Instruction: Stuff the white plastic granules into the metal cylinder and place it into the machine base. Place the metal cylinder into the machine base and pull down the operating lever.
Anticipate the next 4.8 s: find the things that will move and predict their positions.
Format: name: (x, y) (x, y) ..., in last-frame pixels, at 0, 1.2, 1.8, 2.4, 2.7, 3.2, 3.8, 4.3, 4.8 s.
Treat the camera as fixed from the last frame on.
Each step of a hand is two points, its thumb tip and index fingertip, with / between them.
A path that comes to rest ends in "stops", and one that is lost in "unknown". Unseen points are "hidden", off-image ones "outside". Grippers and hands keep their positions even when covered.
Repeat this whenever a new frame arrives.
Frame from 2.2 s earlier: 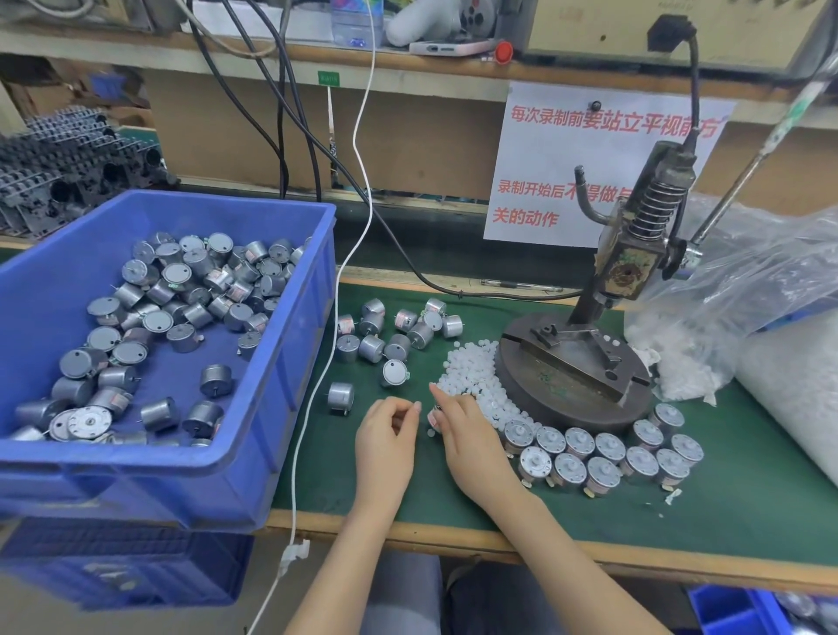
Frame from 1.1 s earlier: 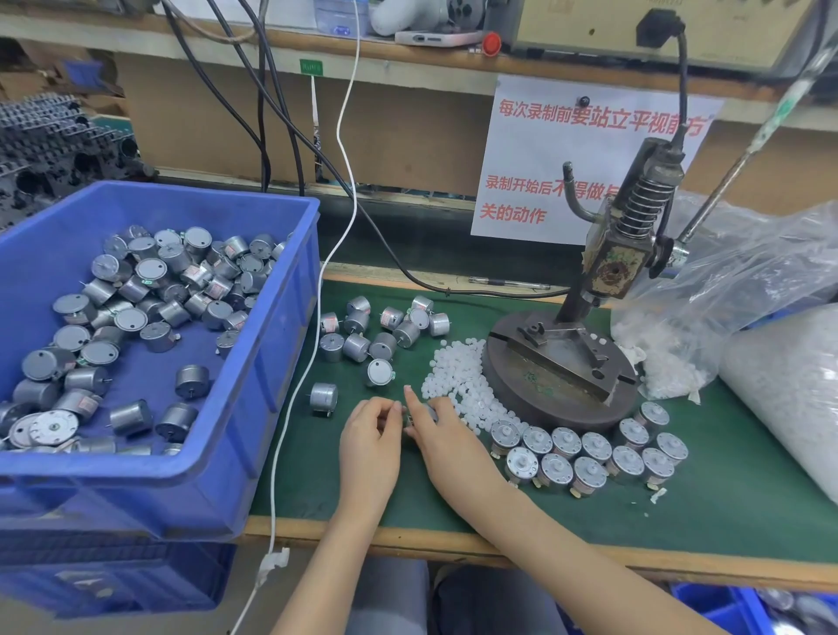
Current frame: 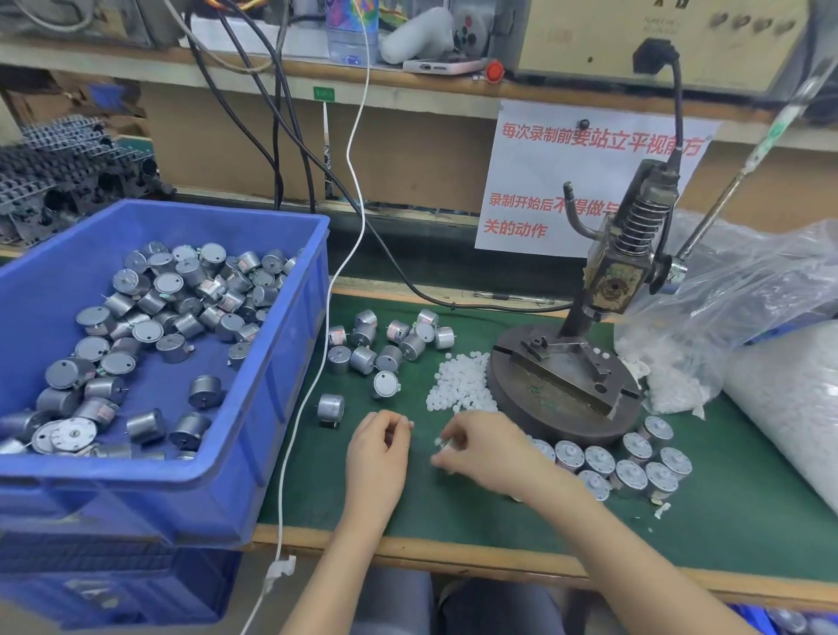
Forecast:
small metal cylinder: (446, 448) (576, 353) (576, 353) (573, 353) (573, 361) (496, 472) stops
small metal cylinder: (385, 385) (385, 385) (385, 385) (385, 385) (385, 385) (385, 385) (385, 385) (393, 376) (424, 419)
metal press lever: (744, 173) (744, 173) (771, 249) (741, 177) stops
left hand: (402, 422)/(412, 433) (406, 423)/(416, 435) (405, 423)/(415, 436) (454, 455)/(453, 449) (480, 464)/(484, 415) (439, 469)/(446, 448) (421, 467)/(423, 448) (403, 437)/(414, 429) (411, 428)/(414, 440)
right hand: (431, 448)/(443, 432) (654, 272)/(685, 261) (690, 245)/(703, 261) (580, 346)/(577, 336) (563, 360)/(565, 338) (476, 470)/(470, 444) (386, 394)/(385, 356) (380, 374)/(391, 358) (426, 407)/(429, 375)

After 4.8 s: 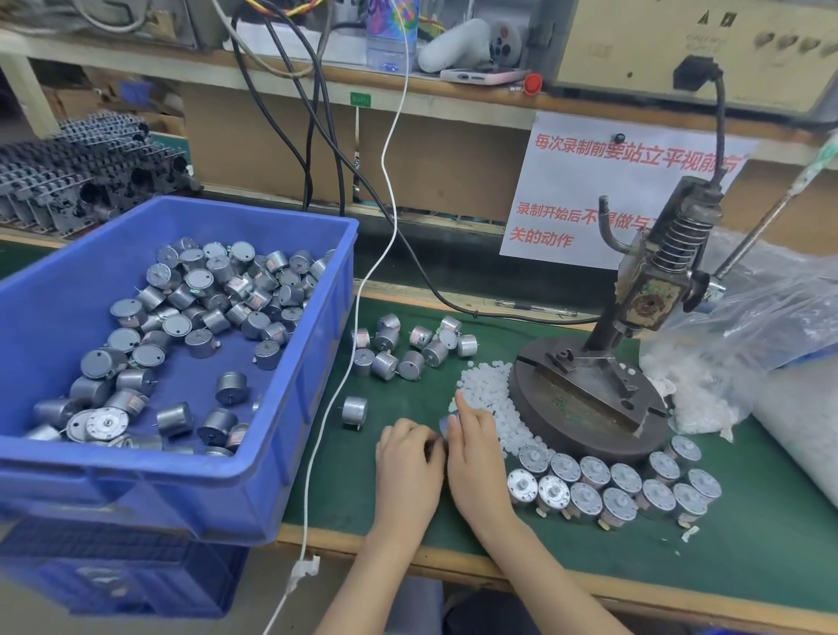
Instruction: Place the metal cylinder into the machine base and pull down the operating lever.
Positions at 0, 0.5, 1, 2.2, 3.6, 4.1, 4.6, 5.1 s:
small metal cylinder: (446, 427) (437, 439) (435, 443) (444, 423) (604, 367) stops
metal press lever: (782, 203) (782, 203) (782, 203) (782, 203) (782, 203) (792, 187) (806, 274) (785, 196)
left hand: (435, 435)/(436, 447) (400, 422)/(415, 415) (395, 426)/(415, 416) (447, 433)/(447, 406) (426, 425)/(444, 429) (427, 429)/(446, 437) (429, 432)/(448, 438) (445, 437)/(453, 437)
right hand: (450, 415)/(453, 382) (444, 421)/(436, 392) (433, 429)/(436, 390) (455, 415)/(436, 401) (582, 367)/(620, 346) (717, 267)/(744, 239) (713, 280)/(730, 284) (594, 375)/(621, 350)

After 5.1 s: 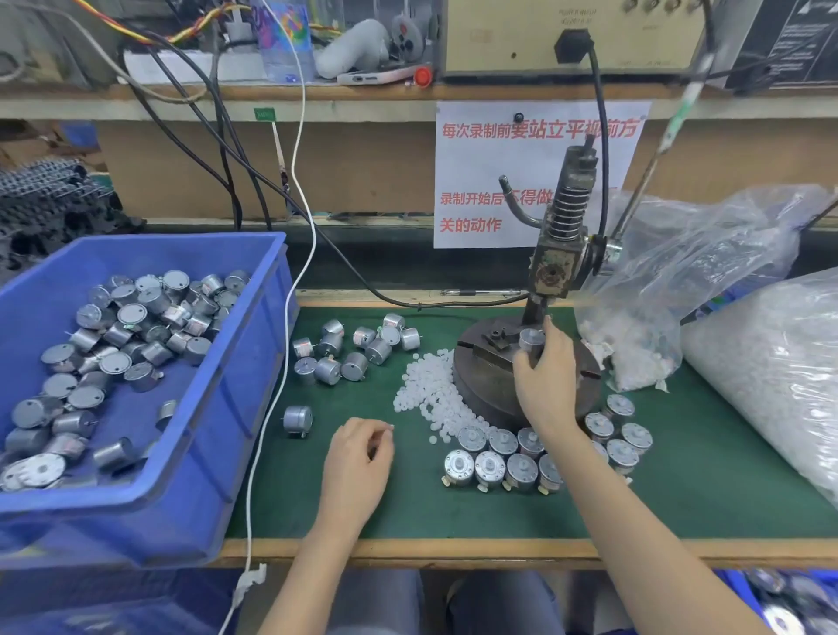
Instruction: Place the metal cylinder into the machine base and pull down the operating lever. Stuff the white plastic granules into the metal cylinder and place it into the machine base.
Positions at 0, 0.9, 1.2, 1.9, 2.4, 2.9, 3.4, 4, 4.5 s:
small metal cylinder: (530, 340) (556, 425) (623, 477) (599, 485) stops
small metal cylinder: (354, 367) (354, 367) (354, 367) (354, 367) (354, 367) (357, 370) (398, 402) (375, 445) (377, 446)
left hand: (386, 431)/(395, 429) (420, 448)/(424, 437) (417, 447)/(422, 438) (416, 444)/(417, 433) (413, 443)/(414, 438) (406, 438)/(404, 437) (382, 450)/(385, 450) (366, 466)/(368, 428) (373, 457)/(358, 421)
right hand: (523, 349)/(548, 321) (536, 424)/(542, 403) (600, 480)/(607, 461) (498, 438)/(501, 408) (388, 371)/(384, 342) (356, 373)/(357, 352) (380, 409)/(388, 391) (375, 431)/(368, 406) (367, 437)/(365, 402)

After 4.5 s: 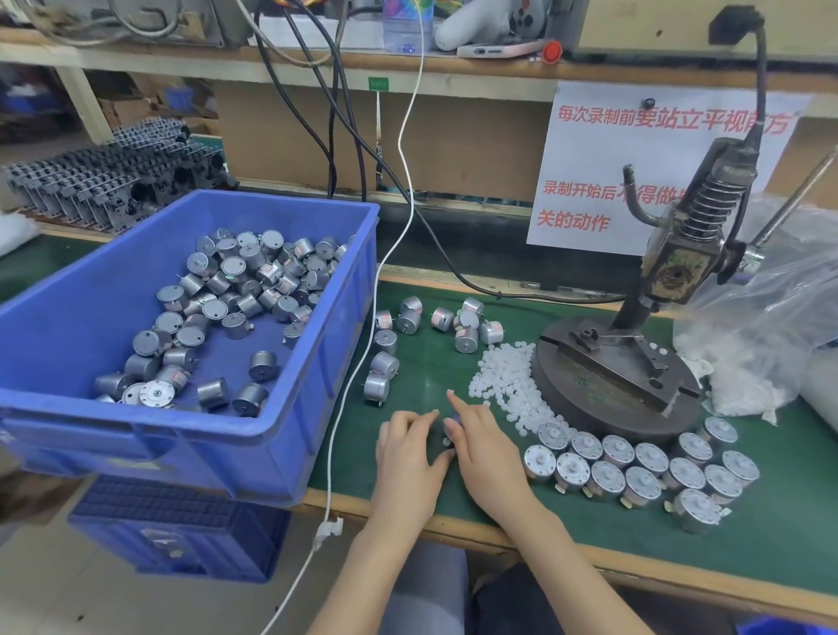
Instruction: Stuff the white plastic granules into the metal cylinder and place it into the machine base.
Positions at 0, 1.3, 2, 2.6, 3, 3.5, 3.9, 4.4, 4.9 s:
small metal cylinder: (453, 427) hidden (448, 426) (434, 420) (448, 423) (549, 386) (628, 348) stops
metal press lever: (808, 185) (808, 185) (808, 185) (808, 185) (808, 185) (808, 185) (808, 185) (808, 185) outside
left hand: (448, 438)/(435, 399) (436, 435)/(436, 416) (454, 438)/(451, 403) (438, 438)/(441, 407) (449, 448)/(452, 411) (410, 404)/(422, 397) (407, 402)/(422, 398) (407, 406)/(423, 401) (413, 421)/(435, 418)
right hand: (445, 416)/(444, 382) (428, 423)/(437, 380) (454, 413)/(442, 392) (435, 428)/(421, 391) (439, 427)/(437, 401) (542, 393)/(541, 369) (613, 353)/(631, 338) (642, 334)/(673, 313) (786, 199)/(806, 170)

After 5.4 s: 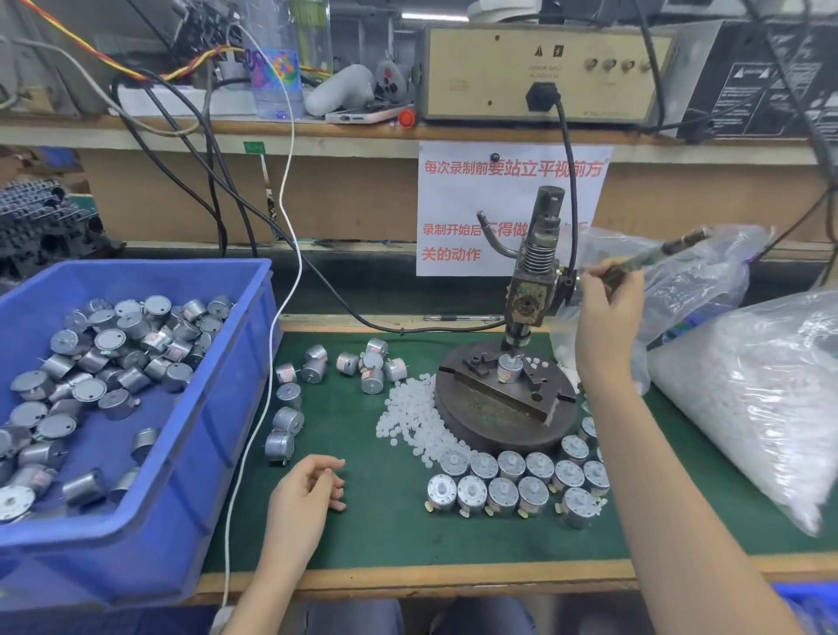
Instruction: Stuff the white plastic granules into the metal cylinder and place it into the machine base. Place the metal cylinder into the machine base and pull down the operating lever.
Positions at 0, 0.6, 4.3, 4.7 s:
small metal cylinder: (509, 367) (510, 367) (619, 502) (619, 502)
small metal cylinder: (279, 446) (279, 446) (404, 415) (364, 440)
metal press lever: (644, 259) (622, 196) stops
left hand: (322, 473)/(345, 467) (324, 473)/(346, 467) (357, 446)/(352, 453) (357, 465)/(356, 454)
right hand: (583, 275)/(590, 265) (499, 370)/(508, 352) (401, 409)/(408, 388) (359, 430)/(358, 407)

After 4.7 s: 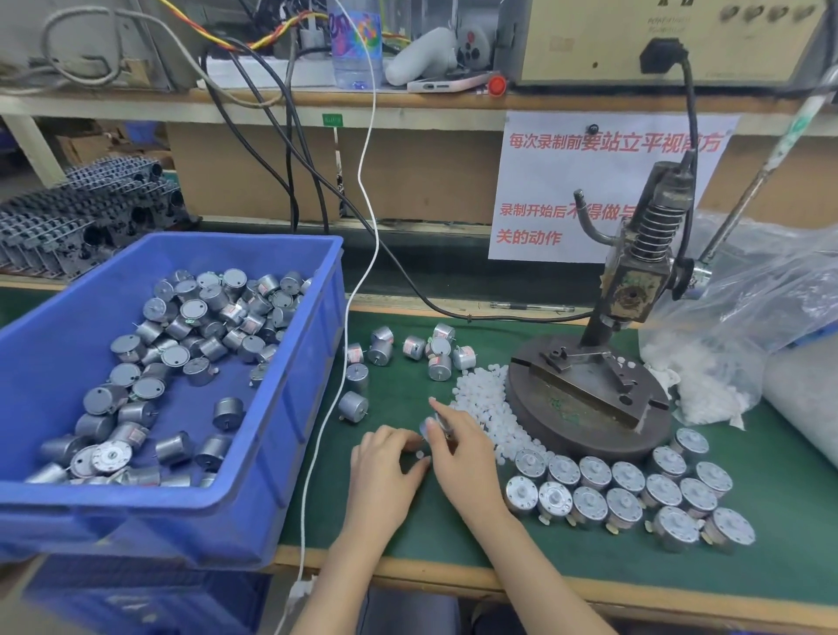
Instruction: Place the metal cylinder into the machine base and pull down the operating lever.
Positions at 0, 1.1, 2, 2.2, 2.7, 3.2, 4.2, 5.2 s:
small metal cylinder: (433, 429) (429, 437) (432, 441) (435, 441) (426, 446) (423, 444) (418, 440) (417, 435)
left hand: (425, 454)/(425, 443) (407, 444)/(400, 399) (414, 449)/(409, 422) (418, 453)/(418, 421) (385, 465)/(405, 424) (386, 463)/(406, 428) (411, 445)/(416, 431) (406, 435)/(409, 430)
right hand: (430, 420)/(428, 395) (407, 442)/(407, 401) (411, 447)/(407, 405) (431, 433)/(433, 394) (424, 432)/(425, 399) (423, 431)/(421, 397) (418, 431)/(411, 419) (405, 442)/(406, 435)

